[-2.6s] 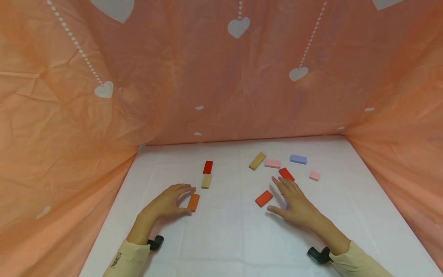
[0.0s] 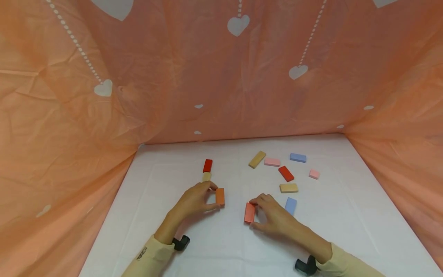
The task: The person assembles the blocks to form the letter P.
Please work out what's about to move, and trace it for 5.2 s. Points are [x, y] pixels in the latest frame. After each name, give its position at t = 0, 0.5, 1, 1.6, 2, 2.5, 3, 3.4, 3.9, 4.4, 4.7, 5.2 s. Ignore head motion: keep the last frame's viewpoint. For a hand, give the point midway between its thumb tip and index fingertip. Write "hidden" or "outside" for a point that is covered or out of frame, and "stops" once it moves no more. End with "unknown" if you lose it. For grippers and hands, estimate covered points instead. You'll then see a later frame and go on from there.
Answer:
orange block: [220, 197] [231, 199] [236, 202] [237, 203] [238, 205] stops
coral red block: [249, 213] [245, 222] [242, 226] stops
left hand: [215, 200] [227, 201] [231, 203] [233, 205] [233, 205] [234, 206] [235, 205] [223, 193] [206, 181] [203, 181] stops
right hand: [247, 215] [243, 224] [240, 229] [241, 227] [243, 228] [243, 228] [241, 226] [238, 218] stops

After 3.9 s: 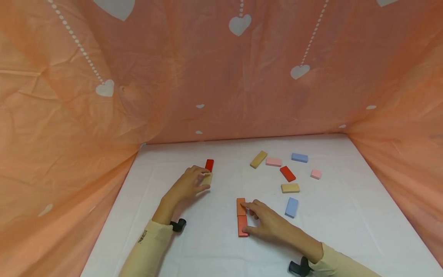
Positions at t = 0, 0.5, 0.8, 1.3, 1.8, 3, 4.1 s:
short natural wood block: [208, 179] [208, 179] [208, 179] [208, 180] [211, 181] [235, 187] [239, 189]
left hand: [207, 180] [204, 180] [204, 180] [203, 180] [207, 182] [231, 188] [236, 190]

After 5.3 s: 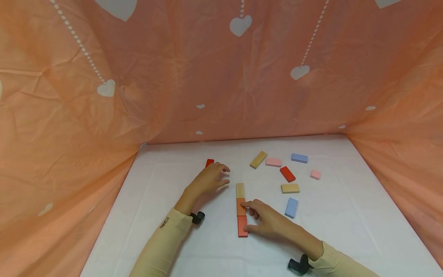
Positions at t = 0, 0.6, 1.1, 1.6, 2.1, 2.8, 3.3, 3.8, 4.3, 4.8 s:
dark red block: [210, 162] [210, 162] [210, 162] [209, 166] [209, 166] [221, 170] [233, 173] [238, 175] stops
left hand: [227, 177] [212, 165] [207, 164] [206, 165] [206, 167] [218, 172] [229, 175] [235, 176] stops

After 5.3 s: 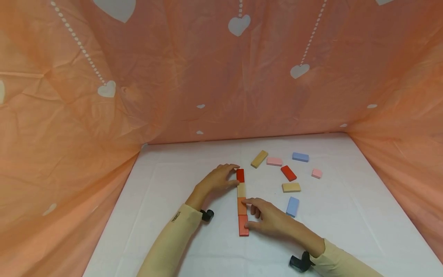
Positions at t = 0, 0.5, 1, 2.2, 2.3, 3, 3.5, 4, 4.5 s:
long natural wood block: [260, 159] [260, 159] [260, 159] [259, 159] [259, 159] [256, 159] [246, 159] [242, 159] [240, 159]
left hand: [236, 176] [236, 187] [237, 195] stops
right hand: [241, 215] [247, 192] [254, 173] [259, 160] [259, 160] [255, 160] [246, 160] [242, 159] [239, 159]

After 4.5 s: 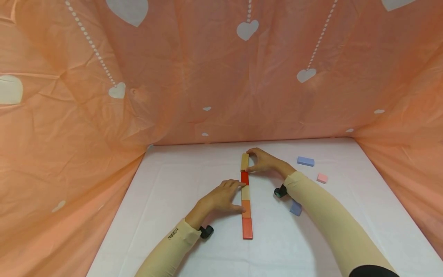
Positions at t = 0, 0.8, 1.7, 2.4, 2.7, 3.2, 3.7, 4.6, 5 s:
long pink block: [279, 164] [279, 164] [279, 164] [279, 164] [279, 165] [279, 165] [269, 161] [257, 157] [255, 157]
right hand: [244, 162] [244, 163] [253, 155] [272, 163] [276, 166] [277, 167] [267, 162] [256, 157] [255, 158]

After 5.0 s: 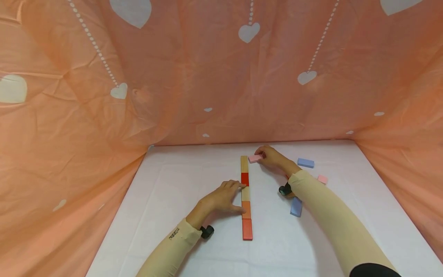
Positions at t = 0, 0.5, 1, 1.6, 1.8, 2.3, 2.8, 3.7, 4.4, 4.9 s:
light blue block: [306, 163] [306, 163] [306, 163] [306, 163] [306, 163] [306, 163] [306, 162] [289, 159] [274, 159] [270, 158]
right hand: [255, 159] [253, 159] [255, 157] [270, 156] [277, 157] [292, 159] [300, 163] [285, 161] [270, 159] [266, 159]

